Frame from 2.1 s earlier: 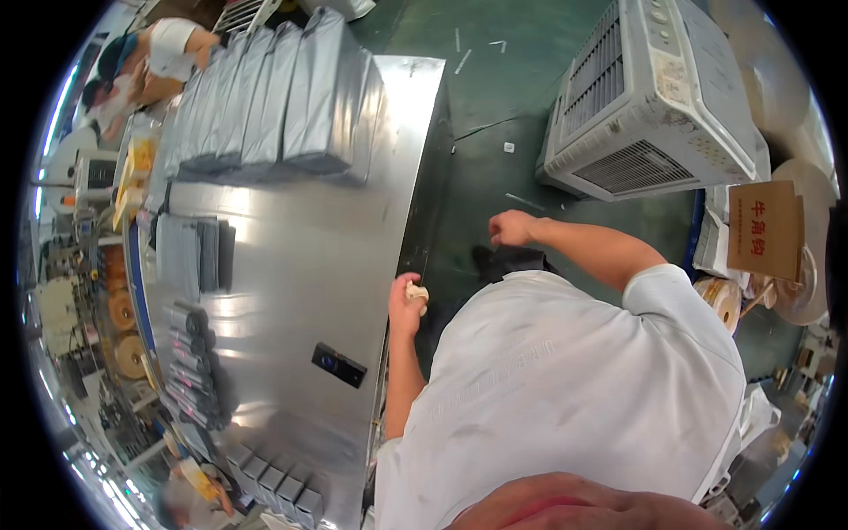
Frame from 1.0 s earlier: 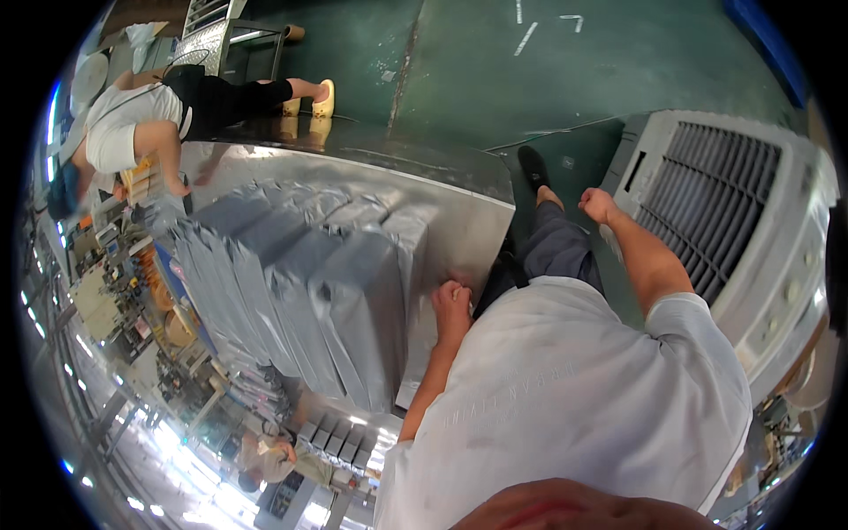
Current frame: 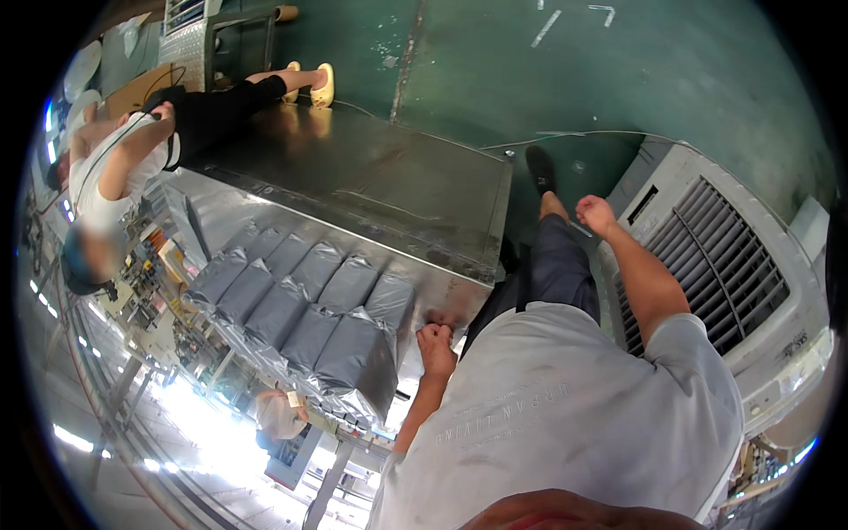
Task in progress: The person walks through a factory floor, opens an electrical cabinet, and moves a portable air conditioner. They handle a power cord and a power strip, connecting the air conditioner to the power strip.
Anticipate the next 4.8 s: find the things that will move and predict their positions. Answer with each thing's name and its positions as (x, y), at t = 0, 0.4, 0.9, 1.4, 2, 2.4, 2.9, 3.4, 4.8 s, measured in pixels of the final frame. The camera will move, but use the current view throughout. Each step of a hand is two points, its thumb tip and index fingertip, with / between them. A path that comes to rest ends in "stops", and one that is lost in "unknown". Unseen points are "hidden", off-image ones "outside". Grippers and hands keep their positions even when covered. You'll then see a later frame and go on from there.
left hand: (446, 345)/(451, 337) (449, 349)/(453, 342) (453, 355)/(453, 353) (461, 362)/(461, 362) (450, 375)/(447, 372) (437, 381)/(432, 381) (434, 383)/(430, 382) (464, 400)/(456, 401) (475, 429)/(468, 427)
right hand: (577, 208)/(577, 208) (586, 212)/(587, 212) (590, 211)/(587, 211) (595, 216)/(595, 217) (474, 291)/(485, 275) (458, 315)/(474, 297) (457, 312)/(474, 296) (561, 235)/(571, 222) (438, 448)/(438, 444)

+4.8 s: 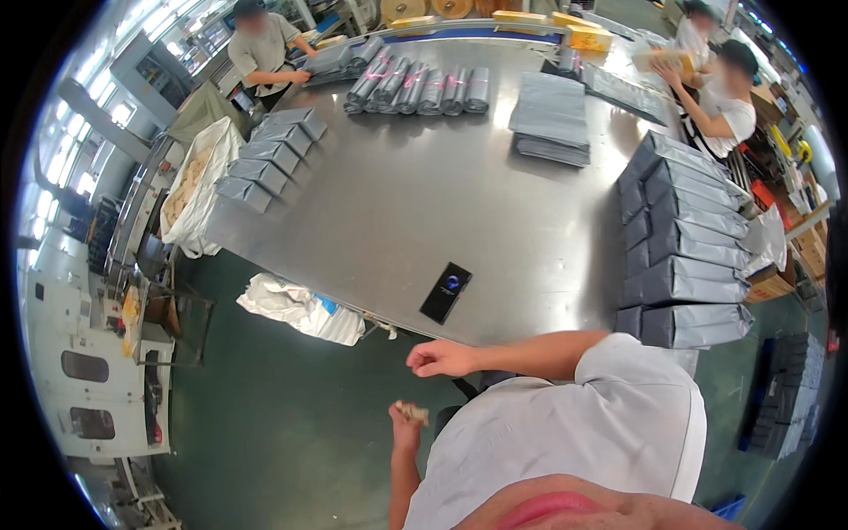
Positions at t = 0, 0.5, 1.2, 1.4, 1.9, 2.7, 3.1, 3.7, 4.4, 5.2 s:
crumpled beige tissue wad: (413, 413) hidden hidden hidden (141, 382) (128, 327) (124, 310) (140, 247) (193, 190) (248, 133)
left hand: (418, 417)/(405, 401) (312, 379)/(306, 368) (220, 408)/(220, 399) (189, 404)/(190, 398) (140, 380)/(142, 378) (130, 329)/(127, 324) (123, 309)/(121, 305) (137, 253)/(138, 244) (170, 227)/(172, 226) (228, 125)/(227, 127)
right hand: (418, 374)/(412, 368) (248, 382)/(239, 375) (154, 449)/(151, 448) (150, 428)/(149, 427) (139, 366)/(138, 365) (136, 331)/(136, 332) (124, 307)/(125, 311) (138, 247)/(141, 249) (191, 191)/(190, 195) (247, 133)/(246, 135)

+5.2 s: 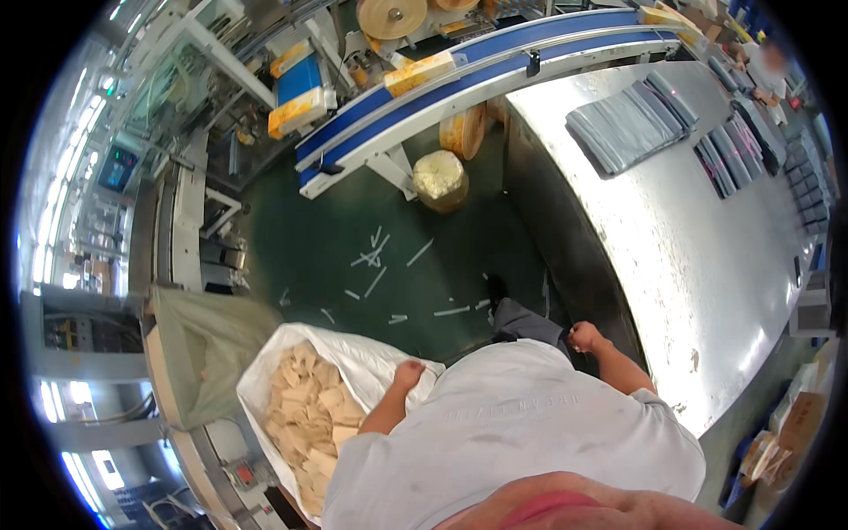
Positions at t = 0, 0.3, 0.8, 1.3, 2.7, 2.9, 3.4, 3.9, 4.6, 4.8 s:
crumpled beige tissue wad: (572, 334) (518, 163) outside outside (523, 75) stops
left hand: (424, 364)/(420, 367) (396, 309)/(398, 314) (393, 181)/(391, 184) (389, 160)/(387, 164) (451, 100)/(449, 106) (447, 97)/(445, 101) (453, 86)/(454, 89) (450, 101)/(450, 105) (448, 90)/(449, 93) (450, 84)/(451, 86)
right hand: (570, 335)/(572, 339) (517, 164)/(518, 157) outside outside (521, 76)/(524, 73) (521, 72)/(524, 70) stops

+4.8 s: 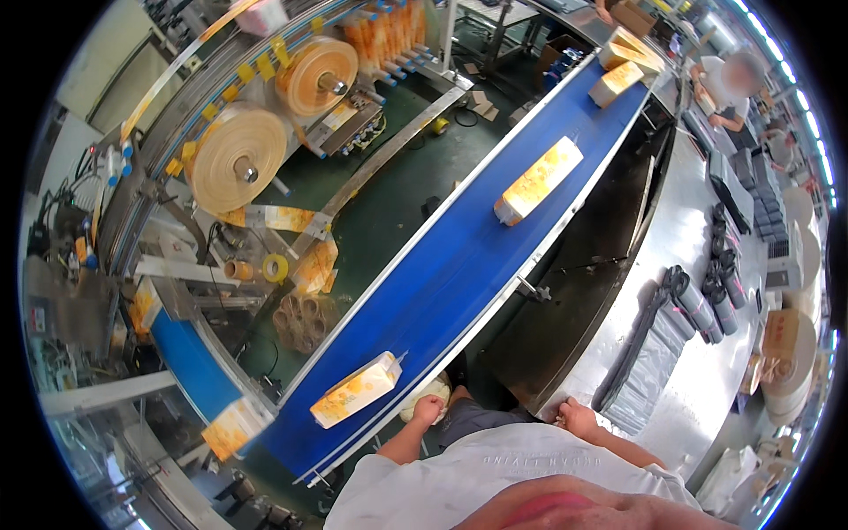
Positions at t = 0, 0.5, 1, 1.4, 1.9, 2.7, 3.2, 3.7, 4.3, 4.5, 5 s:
crumpled beige tissue wad: (560, 419) (558, 418) (565, 407) (570, 408) (595, 405) (611, 447) hidden hidden hidden hidden hidden
left hand: (442, 404)/(445, 403) (443, 396)/(446, 397) (443, 395)/(444, 399) (460, 383)/(459, 385) (476, 398)/(483, 397) (496, 425)/(489, 424) (448, 450)/(445, 446) (513, 431)/(512, 432) (575, 480)/(571, 476) (589, 474)/(585, 470) (627, 490)/(624, 485)
right hand: (558, 423)/(562, 415) (560, 421)/(563, 413) (564, 412)/(568, 404) (572, 413)/(573, 405) (592, 412)/(589, 404) (604, 453)/(601, 450) (560, 498)/(557, 498) (576, 500)/(574, 496) outside outside (698, 524)/(703, 512)

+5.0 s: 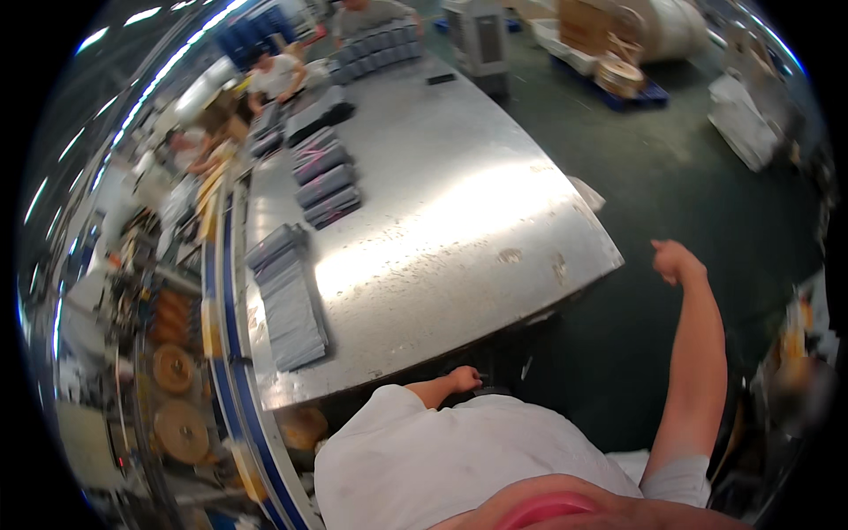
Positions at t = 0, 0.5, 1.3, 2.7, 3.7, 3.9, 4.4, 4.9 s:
crumpled beige tissue wad: hidden hidden hidden (756, 165) (768, 143) (769, 140) hidden hidden
left hand: (480, 385)/(476, 383) (558, 374)/(549, 378) (648, 208)/(642, 210) (710, 101)/(707, 102) (716, 82)/(715, 83) (729, 88)/(727, 89) (761, 109)/(759, 110) (766, 106)/(765, 107)
right hand: (662, 262)/(651, 239) (695, 256)/(685, 258) (742, 301)/(741, 301) (754, 161)/(754, 165) (761, 130)/(761, 131) (769, 139)/(769, 140) (787, 149)/(787, 151) (790, 162)/(790, 161)

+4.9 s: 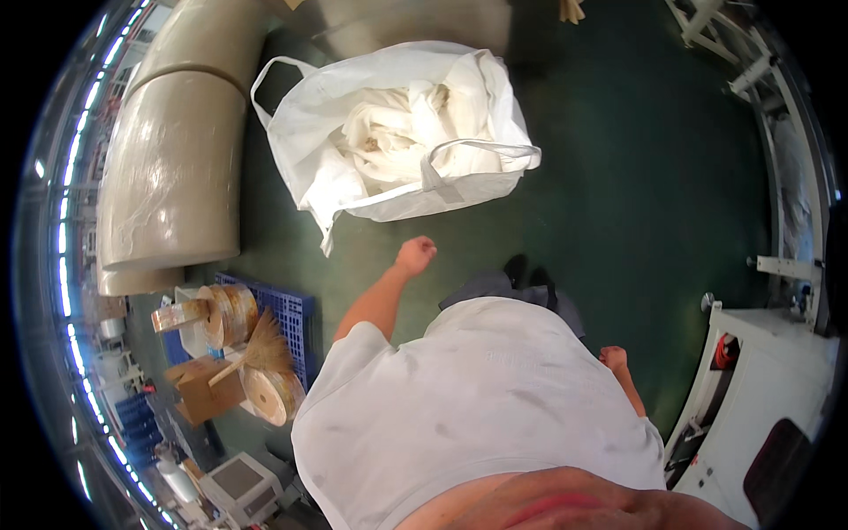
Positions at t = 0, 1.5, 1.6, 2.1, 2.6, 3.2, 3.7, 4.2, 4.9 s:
twisted brown paper scrap: (370, 144) (380, 141) (392, 129) (561, 58) (650, 42) outside hidden hidden hidden
left hand: (432, 249)/(429, 246) (389, 161)/(385, 148) (400, 150)/(396, 136) (561, 84)/(564, 66) (643, 56)/(647, 51) outside outside outside outside
right hand: (600, 351)/(598, 351) (588, 269)/(586, 268) (595, 272)/(591, 272) (686, 157)/(687, 155) (677, 121)/(676, 119) (692, 97)/(691, 100) outside outside outside

